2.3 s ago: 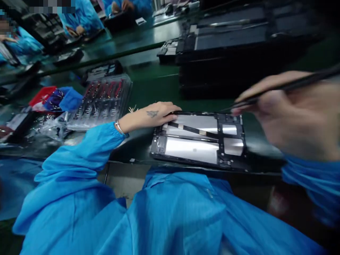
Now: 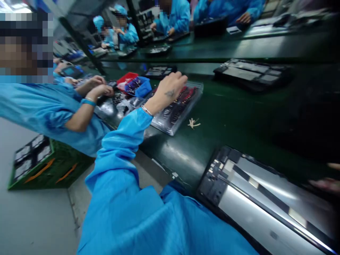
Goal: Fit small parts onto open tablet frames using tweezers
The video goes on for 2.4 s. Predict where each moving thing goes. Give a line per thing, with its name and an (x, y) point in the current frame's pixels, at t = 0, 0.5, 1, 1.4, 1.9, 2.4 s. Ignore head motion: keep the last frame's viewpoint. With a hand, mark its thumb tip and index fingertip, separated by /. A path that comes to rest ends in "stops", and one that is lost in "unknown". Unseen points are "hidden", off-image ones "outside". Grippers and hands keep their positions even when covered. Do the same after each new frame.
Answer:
black tweezers: hidden hidden (290, 159) (307, 158) (299, 169) (298, 161)
small thin black part: hidden hidden hidden (270, 147) (276, 144) (262, 146)
cream adhesive backing strip: hidden hidden hidden (281, 135) (284, 140) (202, 117)
left hand: (185, 88)/(186, 90) (164, 94)/(165, 93) (223, 108)/(225, 111) (261, 187)/(266, 183) (263, 148)/(248, 148) (198, 118)/(195, 120)

